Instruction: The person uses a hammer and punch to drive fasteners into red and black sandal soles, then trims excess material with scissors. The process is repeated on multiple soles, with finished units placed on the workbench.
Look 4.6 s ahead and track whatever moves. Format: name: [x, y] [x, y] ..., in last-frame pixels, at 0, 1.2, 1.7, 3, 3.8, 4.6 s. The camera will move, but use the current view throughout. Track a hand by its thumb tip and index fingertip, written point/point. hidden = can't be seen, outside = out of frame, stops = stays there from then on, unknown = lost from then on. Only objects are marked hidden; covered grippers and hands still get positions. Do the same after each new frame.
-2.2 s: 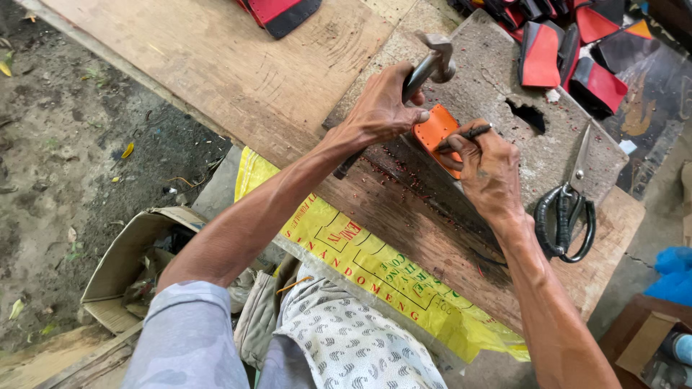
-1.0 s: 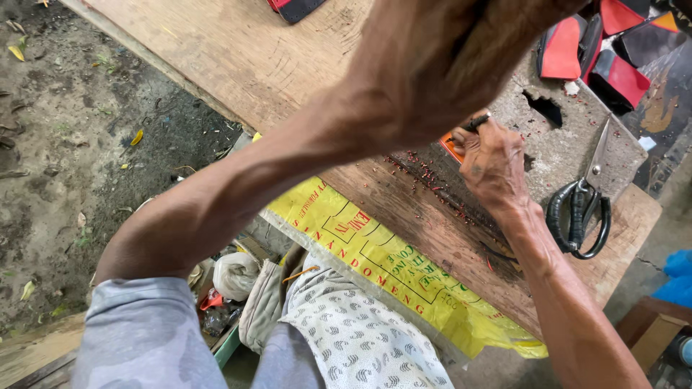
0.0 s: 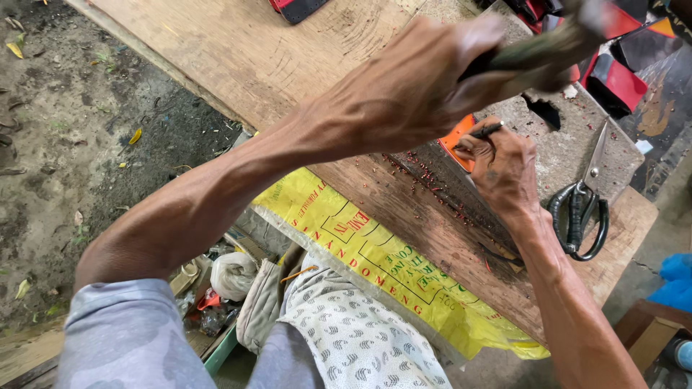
metal claw hammer: [530, 54] [508, 78] [570, 18] [464, 106] [539, 82] [514, 120]
thin metal hole punch: [482, 132] [484, 142] hidden [497, 153] [492, 144] hidden
left hand: [517, 82]/[509, 67] [500, 103]/[481, 98] [555, 67]/[569, 32] [442, 116]/[428, 127] [539, 112]/[507, 97] [506, 128]/[488, 111]
right hand: [469, 133]/[469, 143] [468, 140]/[471, 148] [473, 142]/[476, 155] [484, 150]/[482, 153] [473, 145]/[476, 151] [480, 147]/[478, 154]

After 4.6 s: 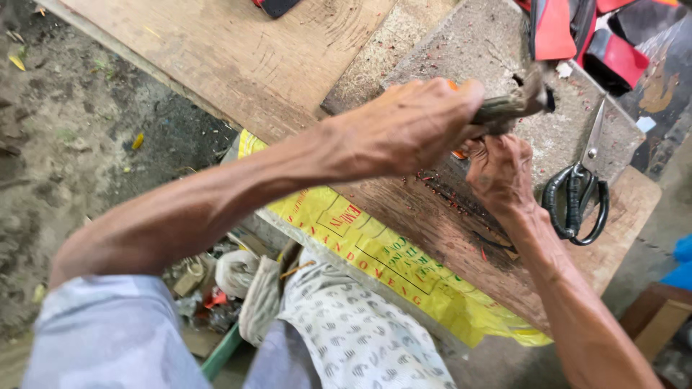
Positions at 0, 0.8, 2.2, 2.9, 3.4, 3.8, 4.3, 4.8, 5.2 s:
metal claw hammer: [500, 108] [475, 88] [422, 98] [435, 72] [429, 62] [413, 48] [466, 15] [464, 50] [463, 72]
thin metal hole punch: hidden [488, 136] [521, 123] [525, 131] [477, 115] [471, 114] [461, 112] [464, 111] [467, 123]
orange-red and black leather piece: [458, 153] [458, 153] [453, 125] [448, 111] [436, 120] stops
left hand: [491, 117]/[473, 101] [462, 113]/[437, 103] [422, 123]/[422, 116] [424, 116]/[423, 86] [423, 93]/[418, 84] [411, 81]/[393, 72] [459, 50]/[476, 29] [489, 16]/outside [456, 97]/[435, 90]
right hand: [473, 138]/[470, 145] [469, 137]/[472, 143] [508, 113]/[501, 125] [511, 120]/[503, 127] [463, 110]/[461, 119] [458, 114]/[456, 121] [448, 115]/[447, 123] [443, 111]/[448, 120] [455, 114]/[456, 115]

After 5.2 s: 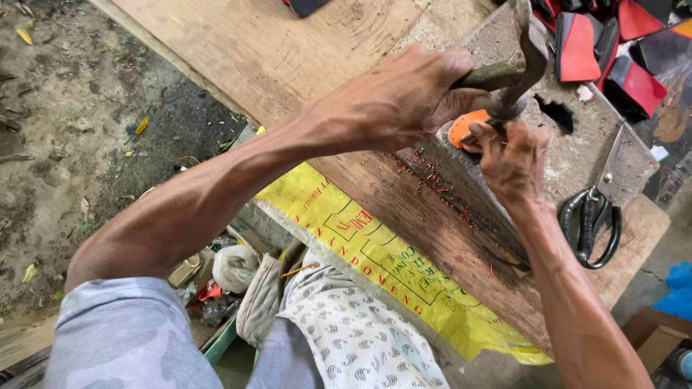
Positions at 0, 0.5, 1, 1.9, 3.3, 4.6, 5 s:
metal claw hammer: [495, 75] [499, 73] [510, 91] [474, 65] [486, 73] [509, 105] [493, 85]
thin metal hole punch: [487, 128] [487, 121] [491, 121] [499, 122] [502, 125] hidden [505, 128]
left hand: [487, 100]/[463, 91] [494, 97]/[463, 85] [489, 108]/[471, 103] [474, 93]/[440, 87] [480, 98]/[453, 86] [490, 118]/[471, 112] [488, 110]/[454, 100]
right hand: [475, 117]/[475, 119] [477, 121]/[474, 126] [467, 124]/[471, 126] [485, 121]/[483, 125] [484, 125]/[487, 130] [476, 133]/[475, 132] [486, 127]/[484, 123]

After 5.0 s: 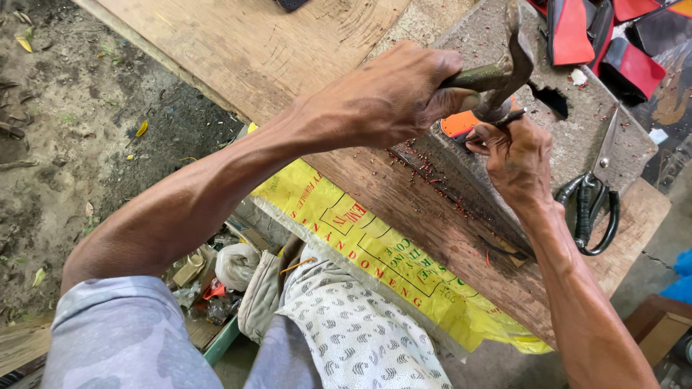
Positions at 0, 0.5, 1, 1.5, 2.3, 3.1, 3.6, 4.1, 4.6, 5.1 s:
metal claw hammer: [484, 78] [522, 66] [479, 86] [451, 99] [436, 89] [450, 112] [446, 110] [446, 109] [550, 85] [571, 65]
thin metal hole punch: [502, 121] [493, 125] [499, 124] [504, 123] [511, 128] [533, 136] [514, 133] [508, 129] [508, 129] [500, 130]
orange-red and black leather piece: [463, 123] [463, 123] [463, 123] [463, 123] [463, 123] [489, 106] [489, 105] [482, 106] stops
left hand: [480, 103]/[446, 95] [512, 94]/[477, 82] [518, 118]/[496, 112] [451, 108]/[423, 114] [430, 106]/[411, 110] [439, 124]/[430, 120] [438, 126]/[427, 119] [438, 124]/[426, 122] [545, 96]/[512, 84] [532, 95]/[504, 97]
right hand: [483, 121]/[481, 117] [477, 125]/[475, 131] [495, 131]/[497, 150] [486, 118]/[490, 127] [498, 129]/[495, 133] [508, 136]/[503, 140] [498, 131]/[493, 134] [489, 130]/[489, 133] [490, 126]/[486, 131] [488, 131]/[487, 146]

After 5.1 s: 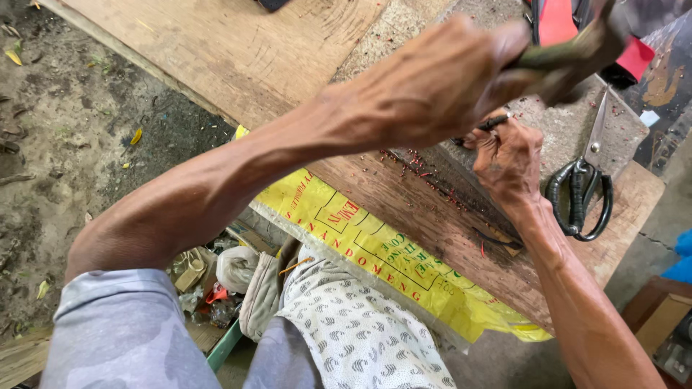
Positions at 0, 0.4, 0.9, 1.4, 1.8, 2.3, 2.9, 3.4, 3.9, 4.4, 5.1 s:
metal claw hammer: [554, 56] [511, 86] [480, 39] [441, 76] [396, 99] [396, 99] [396, 99] [413, 115] [388, 85] [399, 72] [399, 72]
thin metal hole punch: [490, 123] [487, 120] [482, 117] [485, 110] [591, 96] [562, 129] [546, 128] [589, 120] [650, 107] [540, 180] [549, 178]
orange-red and black leather piece: [467, 101] [467, 101] [467, 101] [467, 101] [519, 125] outside outside stops
red and black leather piece: [556, 21] [556, 21] [556, 21] [556, 21] [556, 21] [556, 21] [556, 21] [581, 36] [558, 70] [480, 135] [484, 144]
left hand: [516, 87]/[490, 90] [491, 93]/[476, 99] [469, 68]/[463, 60] [431, 103]/[421, 93] [469, 102]/[505, 69] outside outside [433, 132]/[430, 103] [484, 102]/[470, 53] [484, 117]/[489, 105] [499, 133]/[499, 108]
right hand: [477, 124]/[478, 140] [476, 121]/[476, 128] [468, 125]/[473, 131] [473, 123]/[476, 129] [569, 110]/[552, 116] [556, 121]/[543, 131] [540, 131]/[529, 138] [575, 63]/[612, 66] [559, 114]/[574, 108] [489, 176]/[496, 169] [511, 163]/[505, 158]

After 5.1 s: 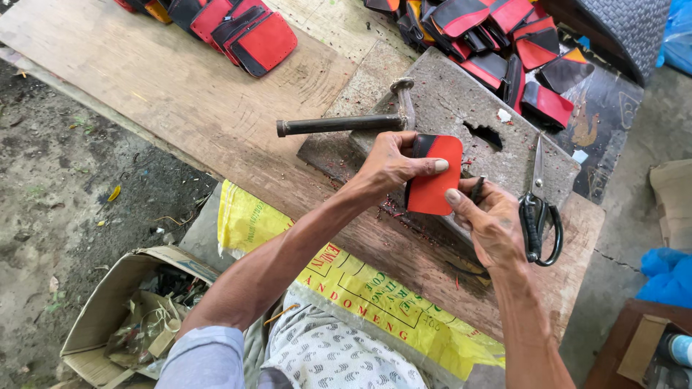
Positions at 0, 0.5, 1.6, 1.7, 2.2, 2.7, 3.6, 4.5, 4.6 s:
thin metal hole punch: [477, 190] [506, 181] [492, 195] [481, 191] [455, 189] stops
red and black leather piece: [434, 174] [453, 165] [416, 197] [418, 193] [395, 190] [439, 207] [425, 209] [410, 208] [409, 210]
left hand: [444, 165]/[442, 147] [446, 193]/[449, 162] [420, 166]/[434, 178] [413, 171]/[432, 176] [394, 158]/[411, 170] [420, 191]/[439, 203] [412, 206]/[414, 200] [387, 184]/[395, 192] [392, 187]/[399, 193]
right hand: [459, 189]/[454, 186] [477, 182]/[485, 166] [474, 199]/[467, 187] [477, 197]/[472, 178] [514, 210]/[524, 200] [459, 201]/[462, 197] [449, 220]/[451, 208] [435, 219]/[432, 215] [437, 216]/[432, 215]

